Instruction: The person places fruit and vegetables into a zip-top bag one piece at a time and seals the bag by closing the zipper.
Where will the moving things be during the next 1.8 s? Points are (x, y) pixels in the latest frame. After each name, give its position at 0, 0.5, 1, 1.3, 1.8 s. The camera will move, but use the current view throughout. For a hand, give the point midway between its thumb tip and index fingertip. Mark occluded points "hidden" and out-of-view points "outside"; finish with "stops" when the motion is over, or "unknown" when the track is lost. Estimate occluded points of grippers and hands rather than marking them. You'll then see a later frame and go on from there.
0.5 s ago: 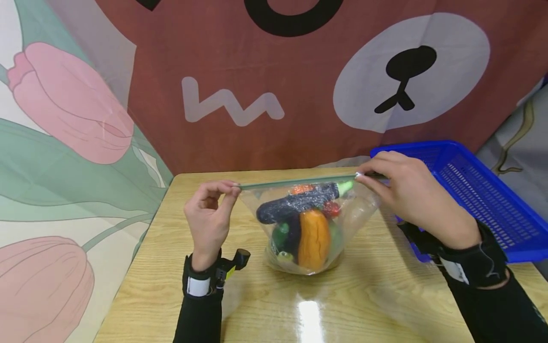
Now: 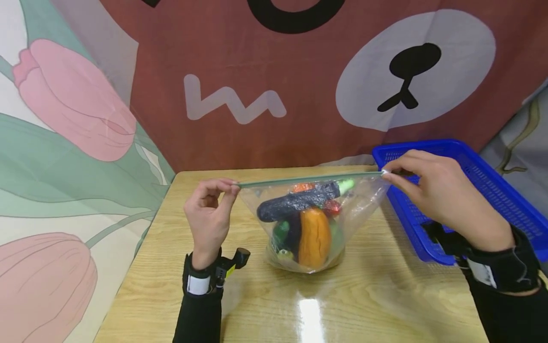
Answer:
clear zip-top bag of fruit and vegetables: (307, 225) (307, 223) (310, 215) (312, 231) (312, 239)
left hand: (236, 189) (248, 201) (287, 232) stops
right hand: (386, 178) (374, 200) (331, 235) stops

